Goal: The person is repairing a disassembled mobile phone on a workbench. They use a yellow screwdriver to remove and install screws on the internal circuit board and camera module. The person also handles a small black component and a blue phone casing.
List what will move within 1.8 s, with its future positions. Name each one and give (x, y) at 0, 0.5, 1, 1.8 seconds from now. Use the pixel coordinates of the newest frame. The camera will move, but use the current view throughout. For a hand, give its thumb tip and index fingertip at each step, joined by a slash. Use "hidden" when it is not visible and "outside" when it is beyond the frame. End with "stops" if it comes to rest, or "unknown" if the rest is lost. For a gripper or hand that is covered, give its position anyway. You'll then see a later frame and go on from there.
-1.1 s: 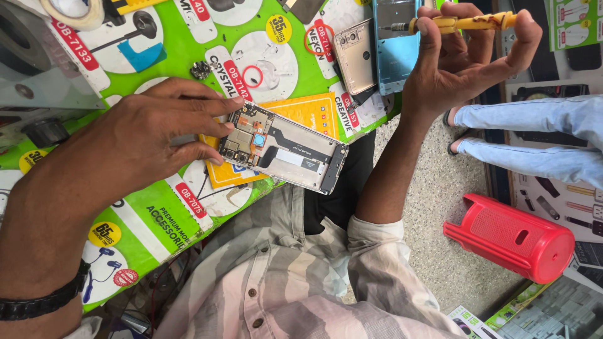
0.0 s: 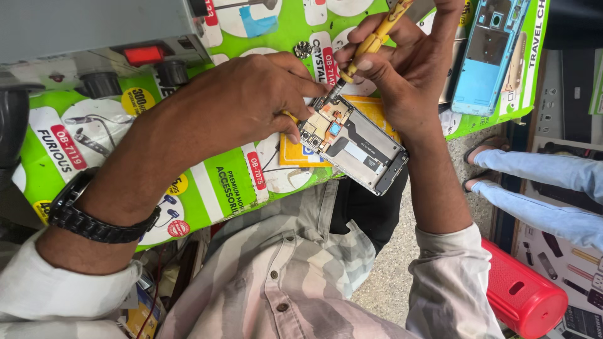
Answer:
yellow screwdriver: (373, 43) (366, 48) (366, 52) (352, 106)
left hand: (293, 139)/(317, 105) (298, 138)/(313, 107) (295, 135)/(304, 112) (292, 131)/(305, 106)
right hand: (363, 54)/outside (355, 58)/outside (357, 59)/outside (346, 119)/(372, 95)

